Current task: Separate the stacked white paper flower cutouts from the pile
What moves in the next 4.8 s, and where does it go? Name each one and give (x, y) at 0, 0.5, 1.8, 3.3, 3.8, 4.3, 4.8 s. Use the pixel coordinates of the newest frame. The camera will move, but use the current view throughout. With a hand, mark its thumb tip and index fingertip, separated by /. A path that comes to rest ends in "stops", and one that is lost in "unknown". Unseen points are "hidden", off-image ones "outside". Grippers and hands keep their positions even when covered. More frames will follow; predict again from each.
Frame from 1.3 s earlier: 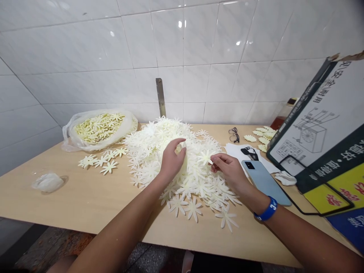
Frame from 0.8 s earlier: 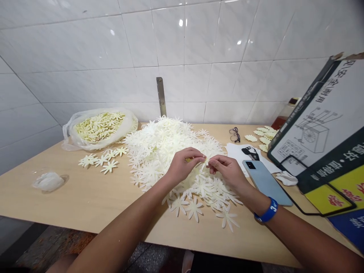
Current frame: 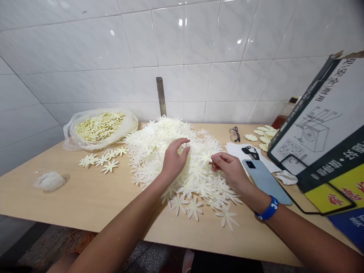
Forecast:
thin stack of white paper flowers: (206, 159) (205, 161) (206, 160) (208, 158) (190, 152) hidden hidden
left hand: (189, 147)/(191, 143) (204, 158)/(205, 159) (203, 156)/(205, 157) (190, 146)/(190, 145) (189, 145)/(190, 148) (184, 140)/(185, 136) (103, 174)/(108, 178)
right hand: (211, 156)/(211, 163) (208, 159)/(208, 166) (209, 159)/(209, 167) (212, 155)/(213, 163) (215, 154)/(215, 163) (217, 151)/(221, 159) (216, 156)/(217, 163)

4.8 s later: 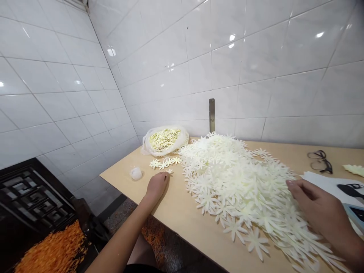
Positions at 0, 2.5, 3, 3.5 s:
thick stack of cream paper flowers: (169, 172) hidden hidden (295, 188)
bunch of yellowish flower cutouts: hidden (167, 137) (169, 150) (172, 162)
left hand: (167, 176)/(169, 180) (170, 139)/(168, 136) (164, 148)/(166, 147) (199, 186)/(203, 185)

